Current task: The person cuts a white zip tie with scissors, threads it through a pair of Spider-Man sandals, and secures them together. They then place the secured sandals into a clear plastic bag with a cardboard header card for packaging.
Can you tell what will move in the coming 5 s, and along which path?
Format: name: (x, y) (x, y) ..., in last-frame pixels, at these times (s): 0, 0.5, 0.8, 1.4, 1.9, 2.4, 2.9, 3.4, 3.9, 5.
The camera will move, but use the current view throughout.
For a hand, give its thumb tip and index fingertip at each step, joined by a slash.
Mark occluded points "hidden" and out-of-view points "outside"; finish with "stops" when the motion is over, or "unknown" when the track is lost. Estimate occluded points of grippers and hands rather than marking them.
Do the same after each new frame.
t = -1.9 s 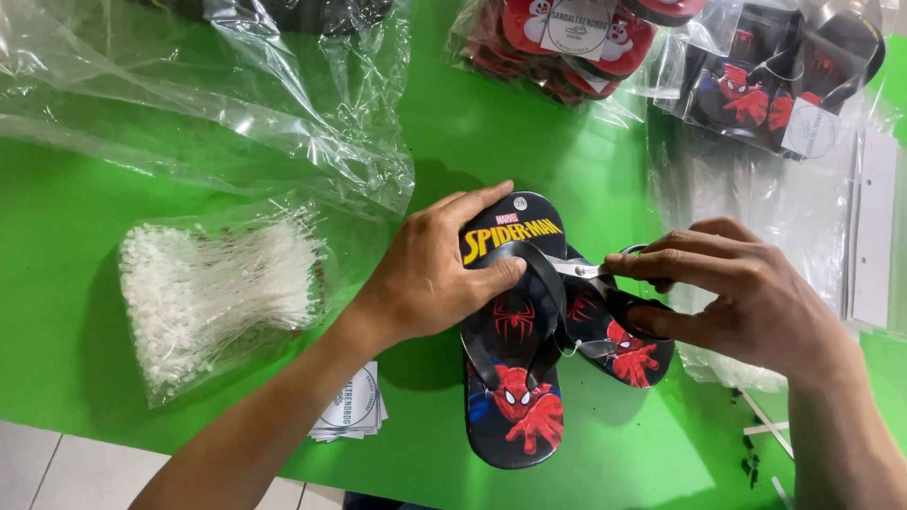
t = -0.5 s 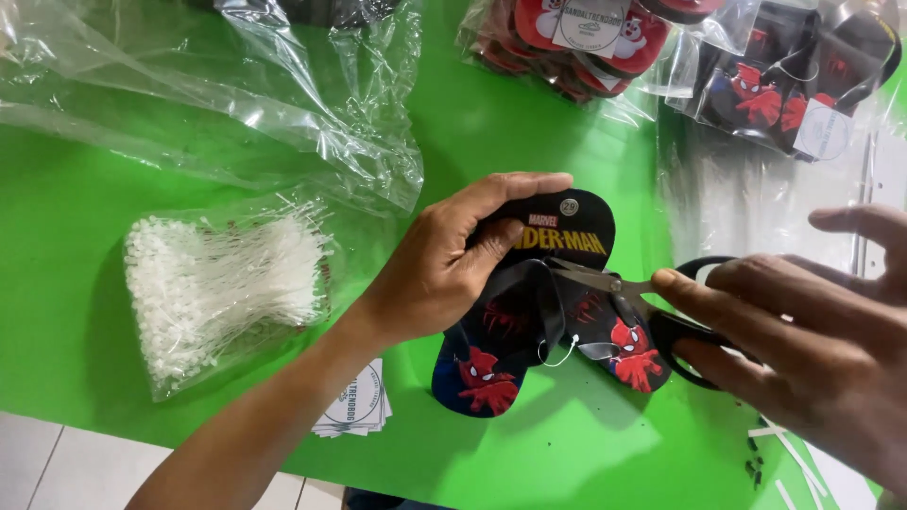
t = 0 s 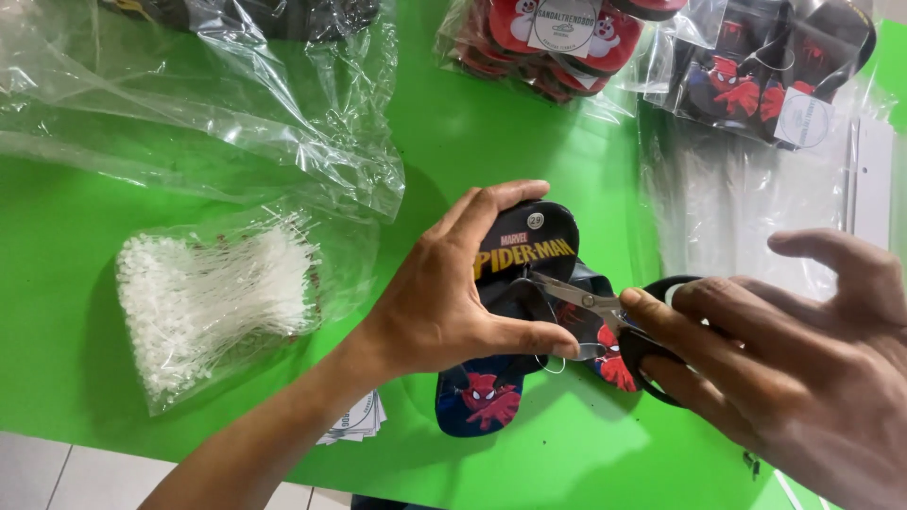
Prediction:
left hand: (565, 344)/(538, 187) (535, 312)/(535, 210) (514, 315)/(540, 211) (517, 311)/(539, 208) stops
right hand: (674, 343)/(640, 290) (681, 347)/(667, 291) (652, 351)/(628, 291) (659, 348)/(634, 292) (665, 355)/(629, 300) (661, 354)/(632, 295) (662, 362)/(634, 300) (670, 354)/(635, 297) (648, 369)/(624, 303) (674, 354)/(636, 299)

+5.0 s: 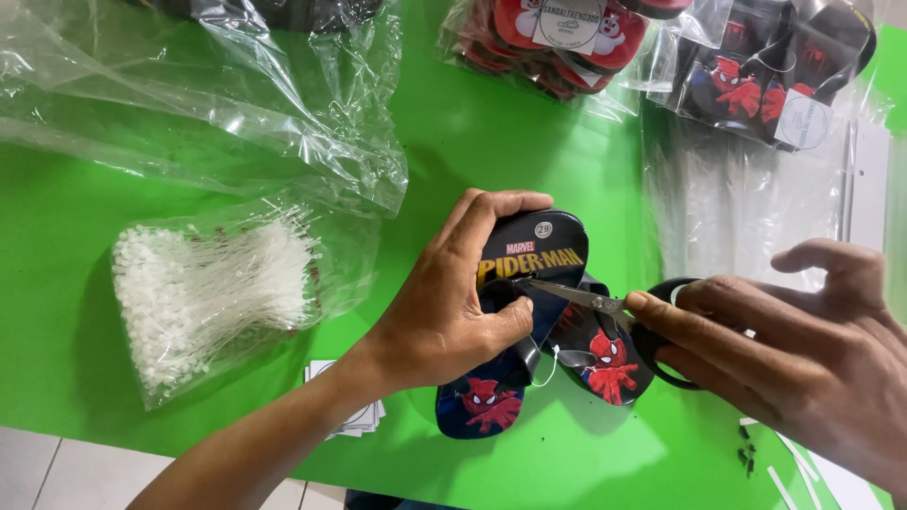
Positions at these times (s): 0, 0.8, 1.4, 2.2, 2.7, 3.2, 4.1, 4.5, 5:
left hand: (524, 306)/(541, 207) (525, 305)/(542, 206) (523, 304)/(539, 206) (525, 295)/(534, 200) (523, 288)/(527, 190) (524, 291)/(528, 194) (523, 299)/(533, 204) stops
right hand: (675, 352)/(639, 297) (675, 365)/(637, 302) (657, 371)/(628, 304) (635, 376)/(618, 310) (628, 357)/(627, 305) (633, 381)/(624, 304) (687, 349)/(629, 305) (694, 354)/(630, 311) (672, 380)/(623, 315)

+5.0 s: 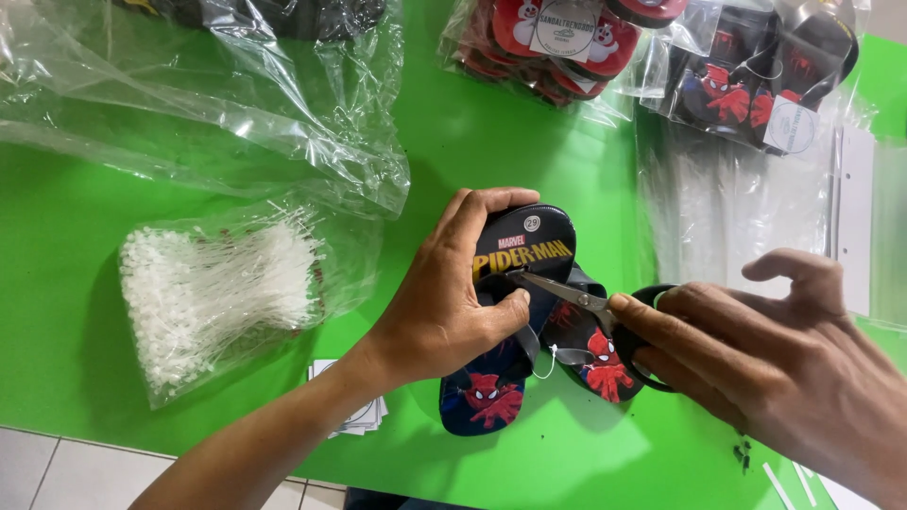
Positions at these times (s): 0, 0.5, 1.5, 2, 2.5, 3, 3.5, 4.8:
black Spider-Man sandal: (506, 315) (503, 307) (508, 312) (508, 321) (510, 325) (508, 328) (499, 309) (487, 282)
black-handled scissors: (602, 307) (590, 308) (602, 305) (609, 305) (612, 307) (608, 311) (591, 300) (569, 263)
left hand: (521, 298)/(532, 205) (517, 284)/(520, 188) (525, 294)/(529, 197) (523, 310)/(540, 210) (527, 314)/(546, 215) (525, 314)/(542, 215) (515, 292)/(522, 193) (503, 255)/(485, 163)
right hand: (668, 375)/(619, 311) (617, 362)/(606, 307) (636, 371)/(620, 303) (667, 350)/(635, 299) (668, 357)/(637, 300) (660, 368)/(627, 313) (633, 350)/(615, 296) (594, 297)/(589, 262)

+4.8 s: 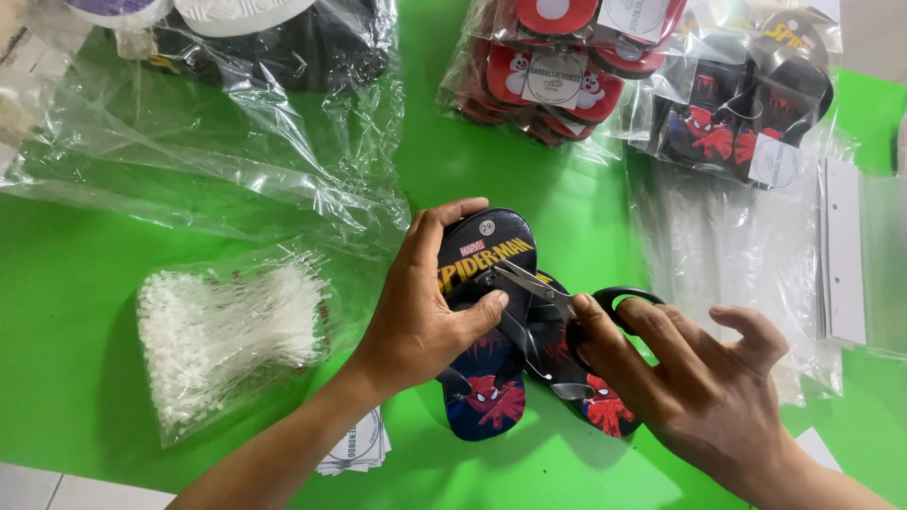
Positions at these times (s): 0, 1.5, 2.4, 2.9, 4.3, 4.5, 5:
black Spider-Man sandal: (486, 322) (491, 301) (490, 299) (482, 296) (470, 377) (473, 382) (491, 389)
black-handled scissors: (564, 302) (567, 300) (560, 300) (577, 274) (586, 258) (605, 247) (658, 390)
left hand: (501, 295)/(482, 209) (491, 283)/(450, 198) (489, 280)/(439, 201) (489, 277)/(442, 197) (445, 277)/(425, 251) (478, 280)/(454, 251) (627, 387)/(587, 401)
right hand: (590, 334)/(583, 302) (580, 346)/(587, 286) (566, 343)/(576, 289) (583, 316)/(593, 267) (590, 282)/(599, 250) (602, 275)/(612, 240) (689, 422)/(700, 400)

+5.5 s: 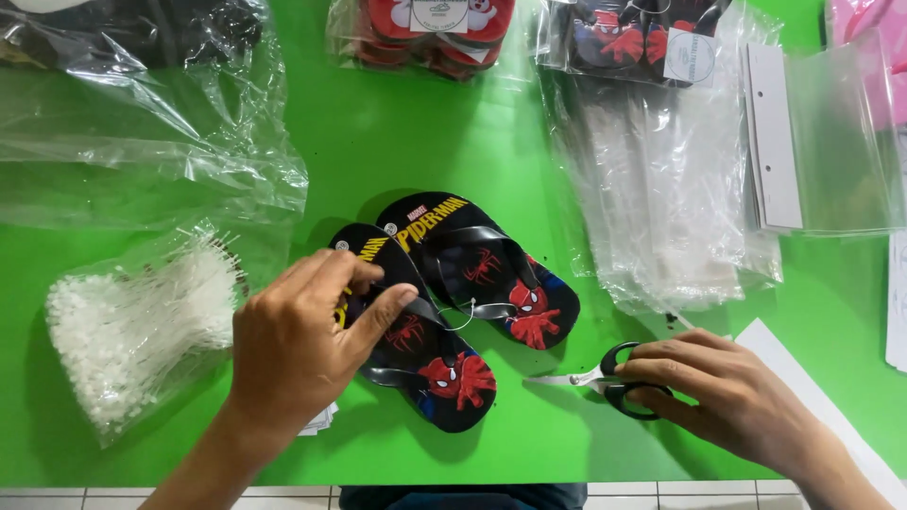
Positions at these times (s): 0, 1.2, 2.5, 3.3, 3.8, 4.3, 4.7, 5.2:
black Spider-Man sandal: (411, 329) (416, 247) (409, 236) (404, 240) (406, 230) stops
black Spider-Man sandal: (479, 266) (494, 207) (486, 222) (489, 229) (505, 233) stops
left hand: (408, 291)/(374, 289) (453, 174)/(445, 153) (457, 221)/(477, 209) (463, 235)/(480, 194) (488, 313)/(480, 244) (485, 313)/(481, 246) (501, 328)/(498, 252) (500, 330)/(498, 255)
right hand: (637, 402)/(622, 372) (524, 199)/(532, 192) (439, 357)/(415, 287) (438, 371)/(420, 352) (417, 181)/(384, 151) (459, 174)/(439, 155) (492, 201)/(464, 157) (522, 171)/(485, 148)

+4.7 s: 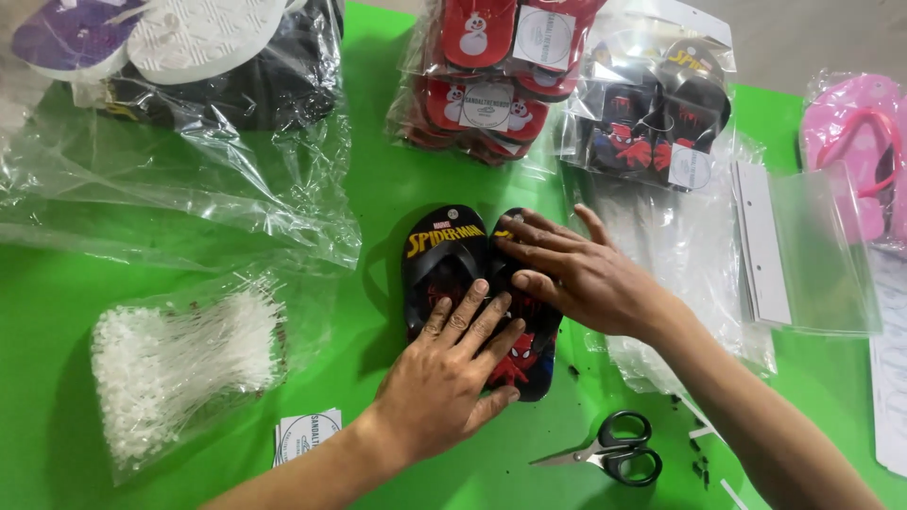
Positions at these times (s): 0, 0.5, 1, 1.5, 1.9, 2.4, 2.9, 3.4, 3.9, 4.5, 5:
clear plastic bag with white header card: (805, 248) (805, 248) (805, 248) (806, 250) (843, 228) (831, 237) (823, 251) (829, 245) (804, 201) (738, 88) (532, 128)
stack of clear bags with header cards: hidden hidden (795, 255) (805, 258) (844, 236) (834, 247) (830, 259) (830, 267) stops
left hand: (520, 392)/(521, 320) (518, 394)/(521, 322) (519, 391)/(521, 319) (513, 372)/(518, 320) (508, 372)/(511, 321) (507, 374)/(510, 321) (505, 373)/(509, 323) (505, 373)/(508, 324) (510, 361)/(514, 314) (520, 323)/(494, 223) (440, 224)/(438, 209)
right hand: (522, 274)/(497, 232) (549, 251)/(515, 226) (757, 211)/(800, 174) (736, 254)/(766, 233) (803, 255)/(821, 277) (807, 260)/(819, 258) (757, 270)/(795, 250) (808, 273)/(816, 260) unknown

